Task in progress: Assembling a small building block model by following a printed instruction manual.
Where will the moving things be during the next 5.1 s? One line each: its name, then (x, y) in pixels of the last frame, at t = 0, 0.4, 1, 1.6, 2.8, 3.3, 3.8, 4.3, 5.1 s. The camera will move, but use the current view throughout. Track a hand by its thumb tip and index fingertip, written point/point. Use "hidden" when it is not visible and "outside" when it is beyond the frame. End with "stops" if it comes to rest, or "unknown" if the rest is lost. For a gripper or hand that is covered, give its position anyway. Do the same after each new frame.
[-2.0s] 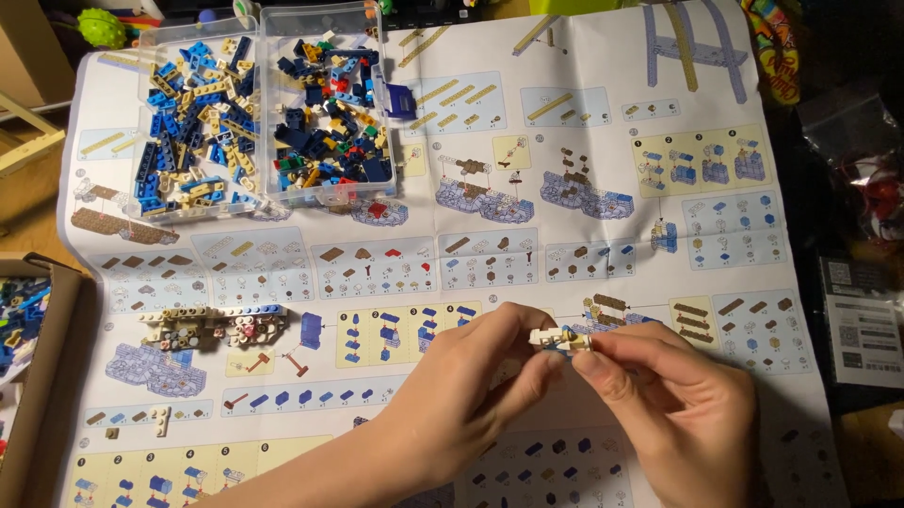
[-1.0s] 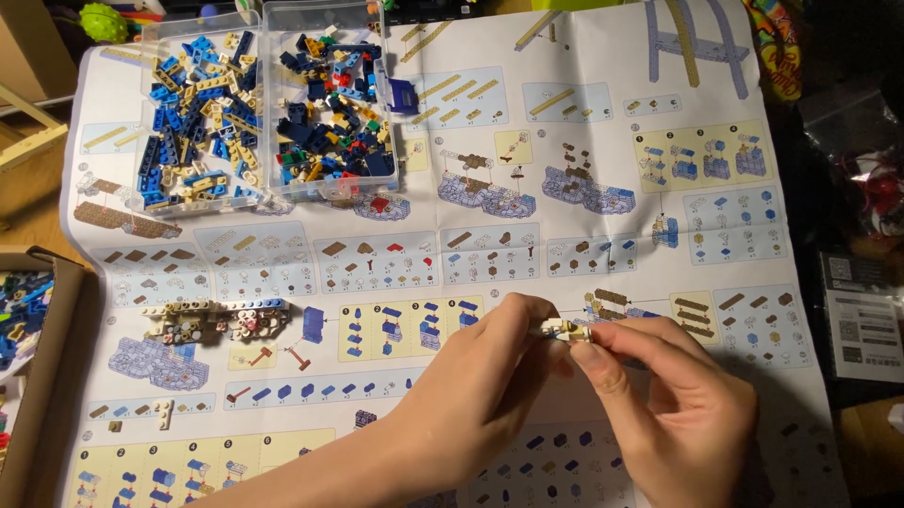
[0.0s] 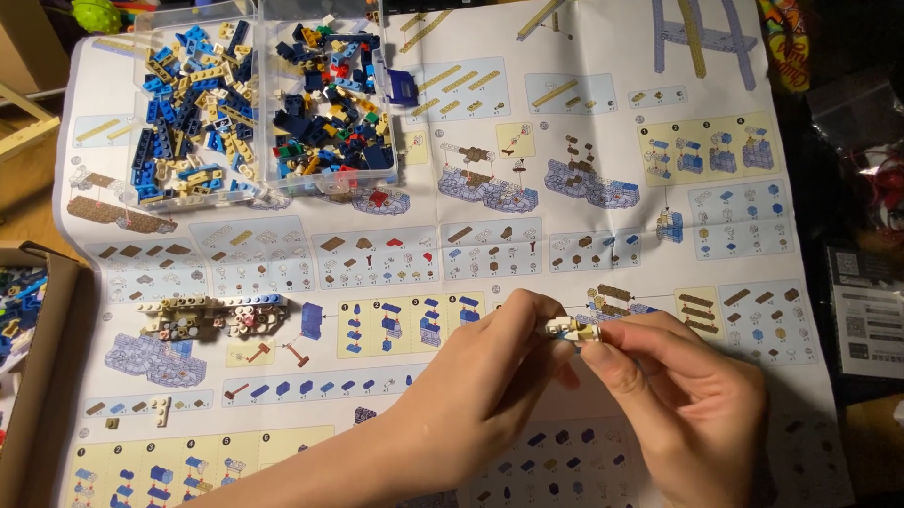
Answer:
white and blue brick assembly: (566, 330) (562, 327) (565, 331) (571, 341) (556, 330) (562, 327) (576, 285) (531, 251) (528, 264)
left hand: (562, 354)/(553, 337) (558, 349)/(549, 333) (552, 359)/(549, 339) (564, 347)/(578, 361) (566, 350)/(534, 366) (572, 348)/(535, 366) (586, 305)/(557, 324) (533, 263)/(544, 278) (528, 282)/(539, 293)
right hand: (591, 353)/(593, 335) (585, 346)/(596, 330) (589, 352)/(590, 344) (615, 344)/(596, 350) (588, 354)/(586, 356) (594, 353)/(591, 349) (616, 306)/(591, 299) (575, 256)/(557, 266) (565, 268)/(555, 268)

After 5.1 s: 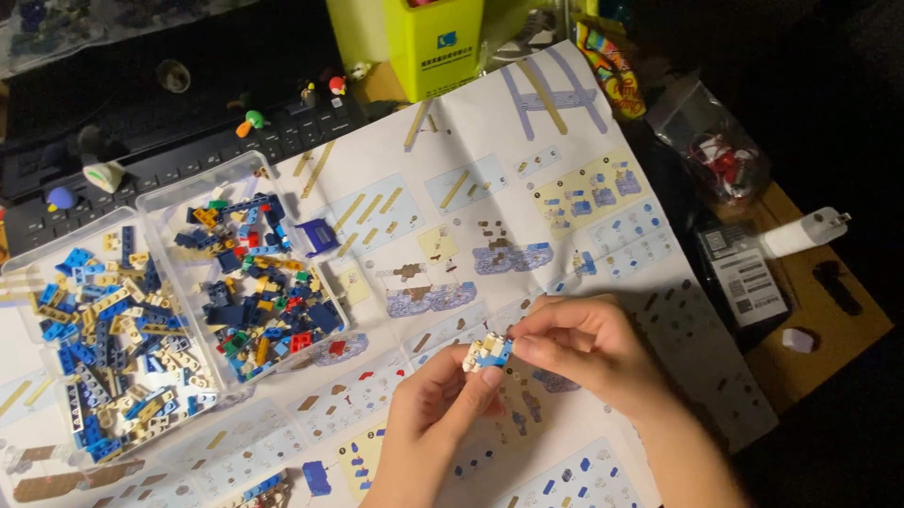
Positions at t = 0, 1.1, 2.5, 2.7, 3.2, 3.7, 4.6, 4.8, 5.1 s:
white and blue brick assembly: (487, 353) (479, 364) (472, 390) (471, 388) (474, 392) (477, 397) (467, 396) stops
left hand: (494, 372)/(505, 373) (488, 378)/(487, 394) (478, 402)/(491, 427) (479, 403)/(459, 441) (484, 404)/(475, 441) (486, 411)/(470, 449) (480, 415)/(490, 451) (478, 412)/(489, 450) (482, 411)/(475, 451)
right hand: (518, 348)/(510, 346) (504, 364)/(520, 389) (501, 397)/(521, 414) (496, 395)/(524, 409) (494, 400)/(506, 433) (498, 408)/(531, 426) (512, 401)/(504, 436) (519, 401)/(495, 434) (522, 399)/(527, 425)

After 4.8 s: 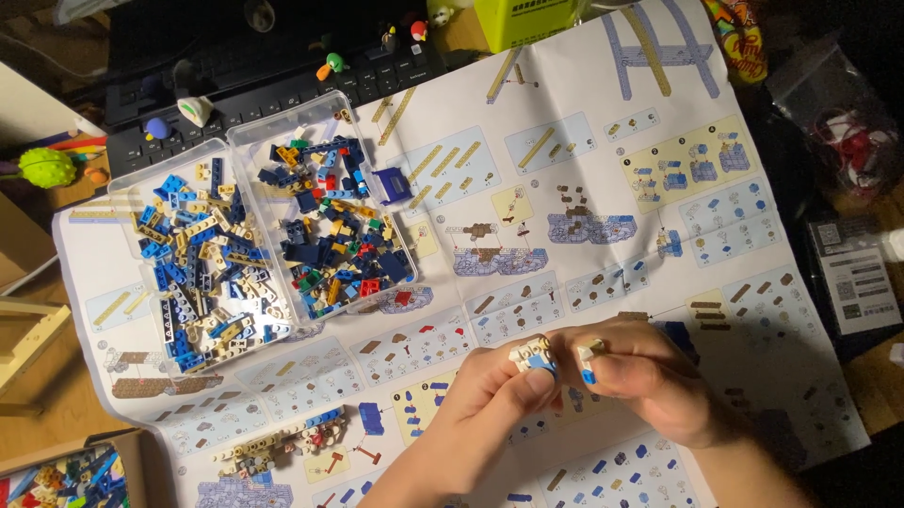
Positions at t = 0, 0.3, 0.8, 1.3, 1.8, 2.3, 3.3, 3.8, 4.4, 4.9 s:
white and blue brick assembly: (533, 356) (533, 357) (538, 356) (529, 348) (527, 354) (521, 358) (521, 357) (519, 355) (499, 326) (516, 432)
small cream brick section: (590, 350) (592, 351) (580, 349) (563, 342) (562, 347) (561, 349) (560, 341) (562, 334) (601, 313) (627, 374)
tiny light blue brick: (588, 377) (590, 376) (572, 372) hidden hidden hidden hidden (550, 356) (589, 334) (614, 395)
left hand: (543, 376)/(548, 415) (549, 375)/(535, 414) (544, 370)/(536, 406) (546, 365)/(519, 390) (547, 368)/(525, 400) (547, 369)/(550, 402) (546, 372)/(528, 391) (543, 366)/(541, 381) (511, 342)/(508, 380) (514, 439)/(503, 440)
right hand: (596, 369)/(558, 400) (600, 367)/(595, 396) (580, 361)/(547, 388) (561, 356)/(590, 387) (557, 358)/(550, 398) (560, 361)/(559, 389) (555, 355)/(561, 387) (558, 354)/(579, 387) (603, 329)/(620, 376) (631, 390)/(659, 431)

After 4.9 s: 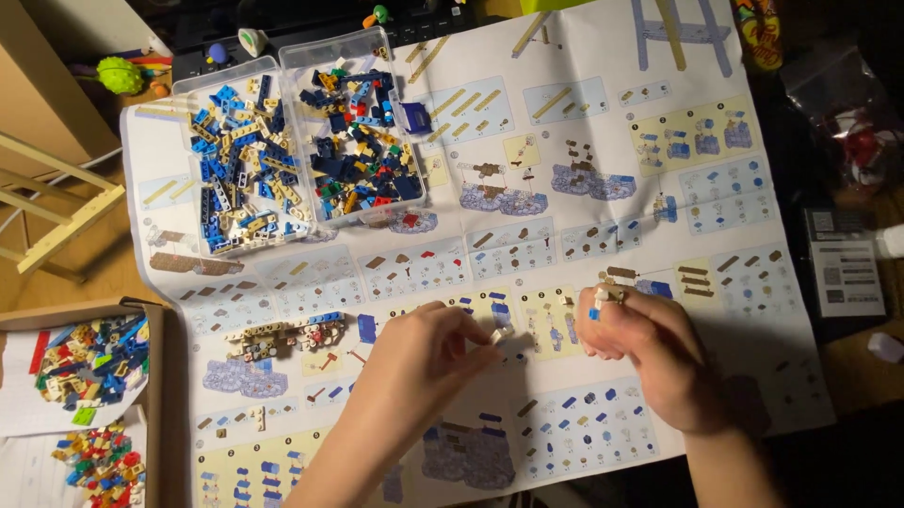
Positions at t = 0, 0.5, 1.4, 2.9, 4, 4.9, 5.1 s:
white and blue brick assembly: (500, 336) (493, 329) (480, 316) stops
small cream brick section: (607, 295) (591, 337) (596, 354) (602, 335) (554, 331) (541, 336) (541, 336)
tiny light blue brick: (593, 313) (577, 350) (576, 369) (583, 349) (459, 286) (466, 292) (467, 293)
left hand: (499, 357)/(489, 358) (563, 361)/(553, 331) (568, 383)/(553, 374) (561, 355)/(550, 358) (452, 291)/(447, 307) (462, 298)/(463, 305) (462, 298)/(463, 308)
right hand: (608, 305)/(629, 351) (591, 353)/(577, 382) (599, 371)/(568, 331) (602, 345)/(586, 365) (556, 342)/(603, 376) (545, 356)/(601, 370) (568, 349)/(614, 369)

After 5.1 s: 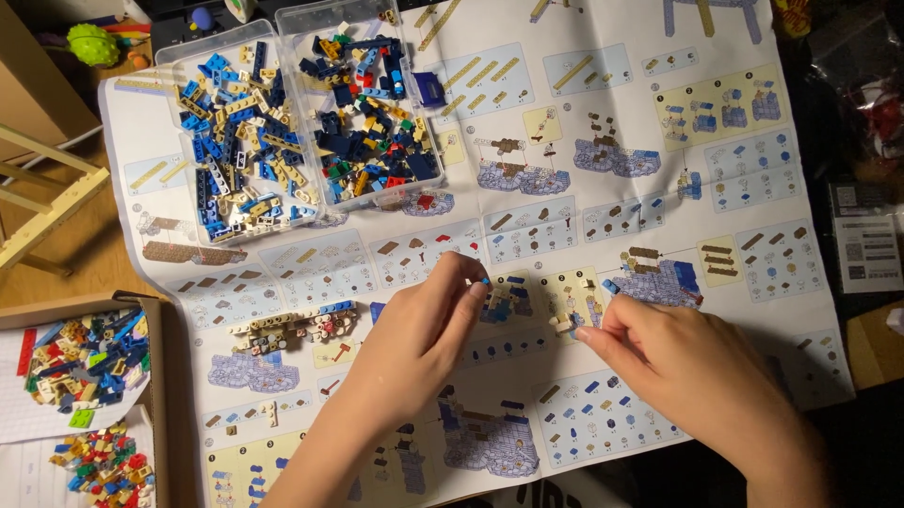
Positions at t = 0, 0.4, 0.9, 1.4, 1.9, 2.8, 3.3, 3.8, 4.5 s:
white and blue brick assembly: (497, 303) (498, 305) (498, 307) (499, 309) (553, 319) (548, 338) (551, 324) (608, 288) (651, 272)
tiny light blue brick: (486, 282) (531, 312) (543, 330) (611, 313) (570, 329) (562, 348) (564, 335) (620, 297) (659, 290)
left hand: (482, 289)/(481, 298) (520, 310)/(523, 329) (537, 329)/(544, 354) (492, 331)/(503, 294) (554, 345)/(538, 308) (549, 356)/(531, 307) (555, 344)/(542, 301) (602, 302)/(589, 285) (642, 281)/(638, 292)
right hand: (588, 337)/(637, 357) (581, 340)/(576, 315) (555, 336)/(550, 329) (617, 318)/(619, 315) (573, 337)/(574, 325) (567, 357)/(570, 341) (572, 341)/(574, 331) (627, 301)/(633, 273) (660, 273)/(670, 251)

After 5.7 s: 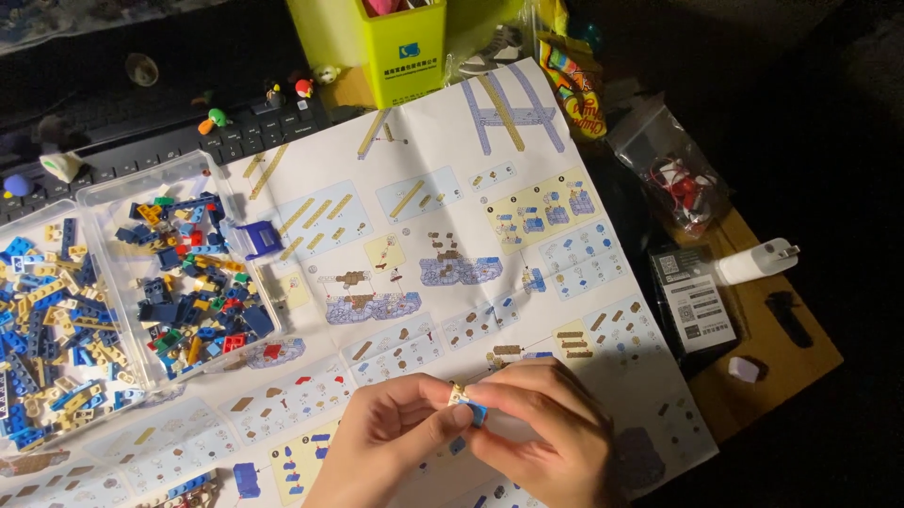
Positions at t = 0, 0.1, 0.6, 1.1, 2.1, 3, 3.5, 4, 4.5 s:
white and blue brick assembly: (466, 404) (464, 403) (468, 395) (469, 397) (399, 358) (438, 388) (449, 388) (453, 395) (424, 365)
tiny light blue brick: (480, 415) (477, 413) (482, 398) (483, 401) (412, 356) (452, 391) hidden hidden hidden
tiny light blue brick: hidden hidden hidden hidden hidden (476, 382) (471, 387) (476, 392) (442, 368)
left hand: (465, 412)/(466, 420) (461, 410)/(463, 417) (461, 408)/(474, 410) (462, 409)/(473, 411) (395, 377)/(396, 364) (430, 398)/(440, 387) (446, 411)/(455, 373) (450, 423)/(447, 380) (425, 386)/(418, 345)
right hand: (468, 401)/(469, 386) (463, 403)/(466, 387) (472, 407)/(478, 371) (479, 407)/(482, 377) (506, 377)/(503, 353) (486, 391)/(487, 390) (480, 398)/(478, 394) (485, 408)/(488, 393) (481, 385)/(475, 366)

